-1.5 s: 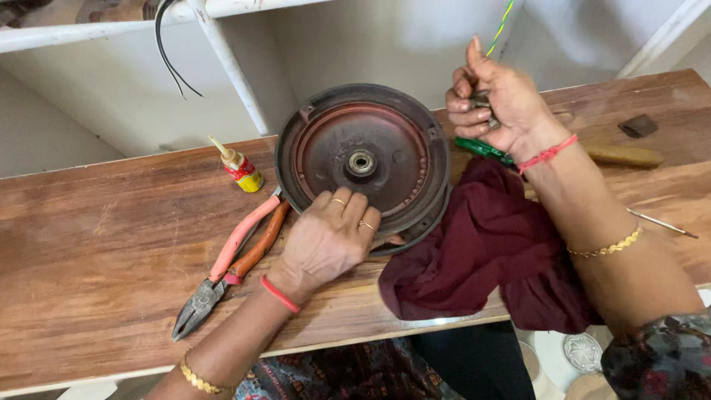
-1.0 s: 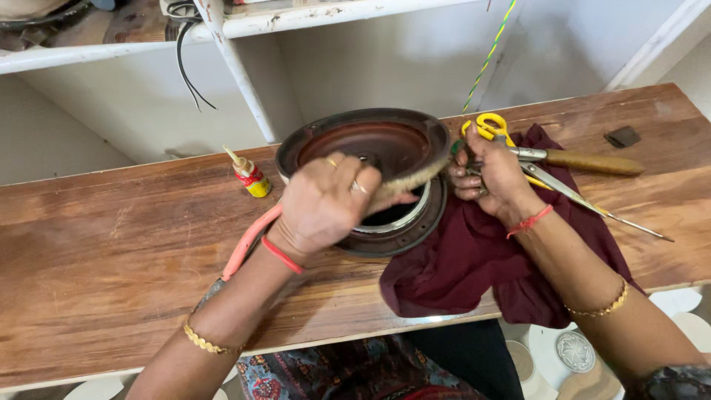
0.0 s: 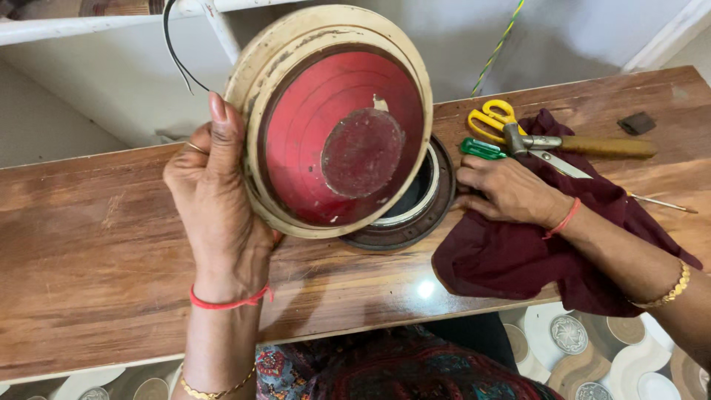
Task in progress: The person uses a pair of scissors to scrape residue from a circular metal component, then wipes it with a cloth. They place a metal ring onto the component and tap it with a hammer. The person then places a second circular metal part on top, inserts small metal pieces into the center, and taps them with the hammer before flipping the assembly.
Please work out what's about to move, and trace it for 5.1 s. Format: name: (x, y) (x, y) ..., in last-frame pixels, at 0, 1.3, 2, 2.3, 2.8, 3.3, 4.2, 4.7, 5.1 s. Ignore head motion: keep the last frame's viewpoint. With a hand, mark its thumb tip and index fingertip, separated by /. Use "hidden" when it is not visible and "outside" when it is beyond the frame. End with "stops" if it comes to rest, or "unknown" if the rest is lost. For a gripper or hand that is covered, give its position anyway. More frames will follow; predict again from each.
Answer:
red and cream fan motor cover: (333, 124) (385, 154) (387, 159) (388, 174) (382, 180) (375, 186) (392, 140) (388, 97) (413, 81)
left hand: (210, 105)/(249, 127) (304, 129)/(319, 123) (254, 140)/(310, 121) (273, 186)/(300, 153) (289, 221)/(290, 175) (297, 231)/(284, 185) (290, 118)/(297, 106) (264, 43)/(282, 69) (333, 61)/(342, 38)
right hand: (460, 203)/(467, 186) (443, 107)/(422, 95) (435, 115)/(423, 105) (430, 117)/(415, 107) (414, 116)/(401, 105) (429, 128)/(415, 121) (485, 29)/(417, 81) (489, 11)/(419, 73) outside/(420, 69)

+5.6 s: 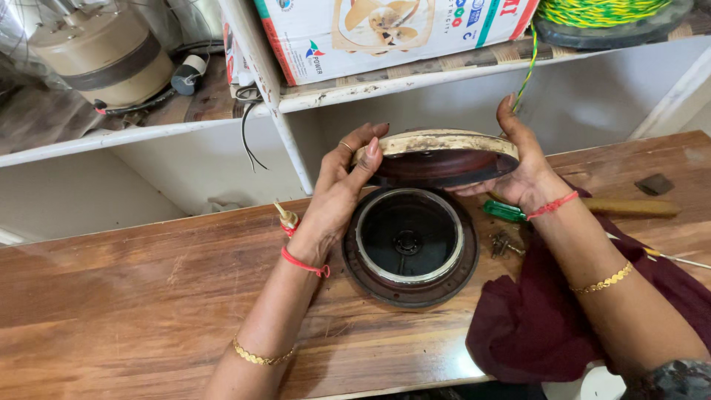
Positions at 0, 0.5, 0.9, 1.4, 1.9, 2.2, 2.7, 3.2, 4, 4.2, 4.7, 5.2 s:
red and cream fan motor cover: (438, 157) (433, 163) (420, 214) (410, 229) (408, 235) (409, 235) (403, 239) (403, 237) (406, 240) (408, 221) (404, 212) (411, 251)
dark round metal motor housing: (409, 244) (409, 244) (409, 244) hidden hidden hidden hidden hidden hidden hidden (395, 159) (413, 216)
left hand: (374, 144)/(379, 127) (372, 168)/(384, 148) (372, 232)/(354, 190) (376, 253)/(344, 216) (385, 258)/(344, 221) (388, 258)/(345, 221) (344, 236)/(330, 219) (336, 227)/(340, 221) (370, 213)/(357, 227) (344, 198)/(346, 213) (286, 198)/(313, 213) (329, 201)/(343, 203)
right hand: (513, 97)/(451, 129) (511, 103)/(453, 147) (472, 133)/(433, 150) (436, 168)/(438, 179) (426, 175)/(411, 170) (422, 175)/(414, 171) (447, 187)/(450, 185) (436, 199)/(434, 187) (430, 194)/(449, 225) (446, 168)/(462, 191) (467, 186)/(465, 156) (472, 277)/(491, 222)

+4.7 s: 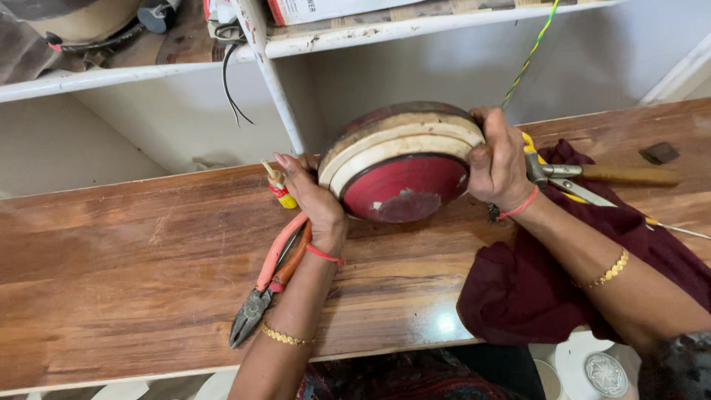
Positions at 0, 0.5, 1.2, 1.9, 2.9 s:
red and cream fan motor cover: (404, 174) (410, 216) hidden hidden (396, 272)
dark round metal motor housing: (398, 117) (414, 179) (400, 206) stops
single small screw: hidden hidden hidden (509, 216) (462, 174)
left hand: (278, 159)/(307, 176) (324, 162)/(339, 165) (340, 187)/(351, 178) (337, 170)/(336, 167) (338, 169)/(343, 163)
right hand: (474, 147)/(472, 115) (473, 242)/(495, 186) (466, 241)/(464, 224) (515, 224)/(512, 206) (470, 167)/(465, 158)

